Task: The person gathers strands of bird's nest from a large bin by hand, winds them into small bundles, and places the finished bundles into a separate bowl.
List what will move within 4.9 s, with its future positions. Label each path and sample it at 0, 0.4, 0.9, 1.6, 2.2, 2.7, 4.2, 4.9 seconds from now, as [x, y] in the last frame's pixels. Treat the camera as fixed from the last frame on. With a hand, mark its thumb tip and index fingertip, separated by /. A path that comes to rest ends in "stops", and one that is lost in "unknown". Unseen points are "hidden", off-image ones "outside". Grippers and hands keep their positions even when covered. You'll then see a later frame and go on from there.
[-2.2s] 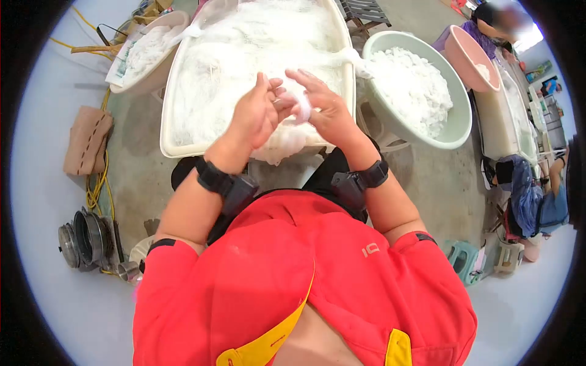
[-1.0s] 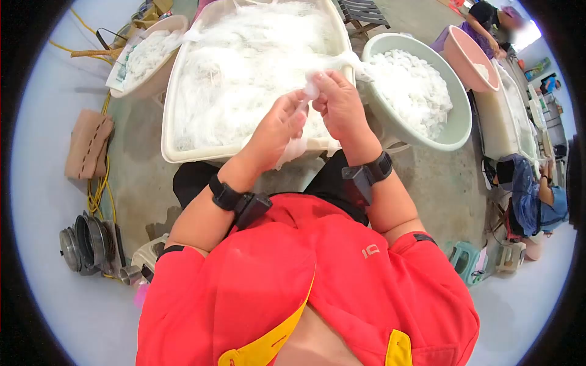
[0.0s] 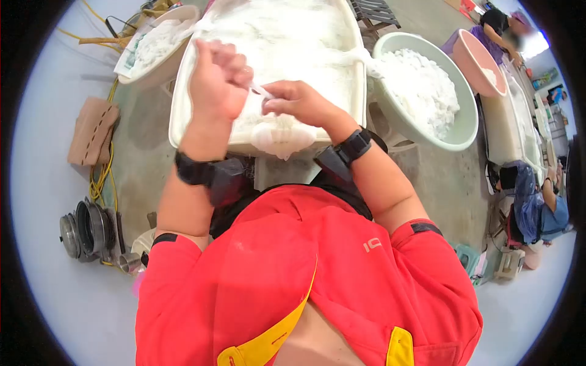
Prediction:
white strand bundle: [261, 92] [273, 47] [256, 83] [308, 0] hidden hidden [262, 94] [123, 66]
left hand: [196, 40]/[212, 55] [246, 36]/[279, 53] [263, 96]/[268, 92] [86, 85]/[97, 92] [165, 101]/[176, 105] [199, 107]/[206, 108] [240, 60]/[244, 79] [40, 102]/[43, 91]
right hand: [271, 103]/[262, 91] [258, 13]/[253, 5] [267, 70]/[261, 67] outside [294, 90]/[303, 91] [275, 107]/[292, 109] [267, 89]/[258, 88] [304, 28]/[302, 39]

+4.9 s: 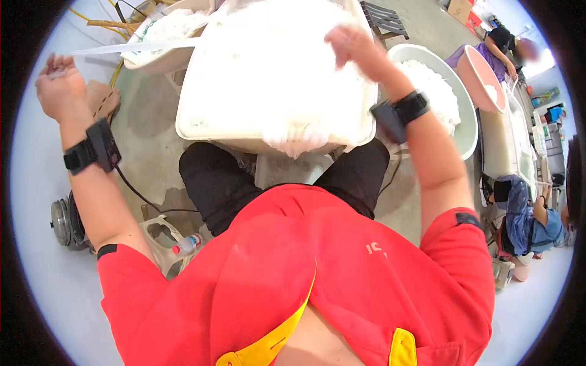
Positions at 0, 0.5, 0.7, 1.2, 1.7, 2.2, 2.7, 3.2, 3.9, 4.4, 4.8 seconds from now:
white strand bundle: [137, 47] [194, 52] [226, 59] [327, 94] [354, 77] [350, 75] [324, 81] [333, 86] [338, 84] hidden hidden

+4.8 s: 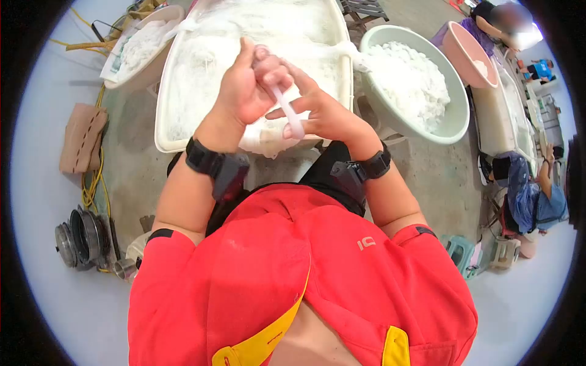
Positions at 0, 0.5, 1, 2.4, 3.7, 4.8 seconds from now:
white strand bundle: [289, 112] [305, 85] [312, 84] hidden hidden hidden
white strand bundle: hidden hidden hidden [295, 108] [324, 70] hidden
left hand: [242, 39]/[258, 57] [308, 104]/[307, 98] [291, 90]/[294, 107] [245, 57]/[266, 70] [303, 109]/[320, 103] [262, 96]/[270, 92]
right hand: [286, 130]/[277, 113] [297, 85]/[302, 84] [304, 78]/[294, 84] [281, 119]/[273, 104] [339, 45]/[327, 50] [268, 73]/[265, 70]

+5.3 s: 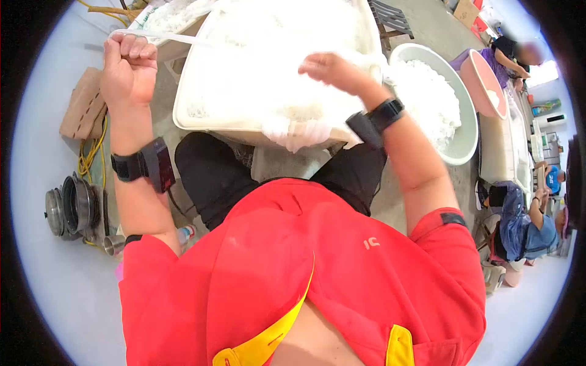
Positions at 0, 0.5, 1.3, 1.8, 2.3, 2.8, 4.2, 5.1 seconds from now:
white strand bundle: [169, 38] [395, 30] [289, 50] [244, 68] [274, 80] [316, 100] [182, 29] [330, 121]
loose white strand: hidden hidden [351, 143] [359, 148] [394, 88] hidden hidden hidden
left hand: [115, 33]/[126, 37] outside/[283, 6] [241, 82]/[247, 89] [241, 83]/[248, 90] [241, 84]/[248, 90] [300, 84]/[314, 91] [97, 44]/[112, 40] [319, 119]/[311, 120]
right hand: [306, 66]/[304, 70] outside [351, 144]/[351, 146] [356, 155]/[357, 157] [429, 84]/[415, 86] [332, 110]/[325, 99] [399, 7]/[396, 7] [318, 113]/[311, 100]

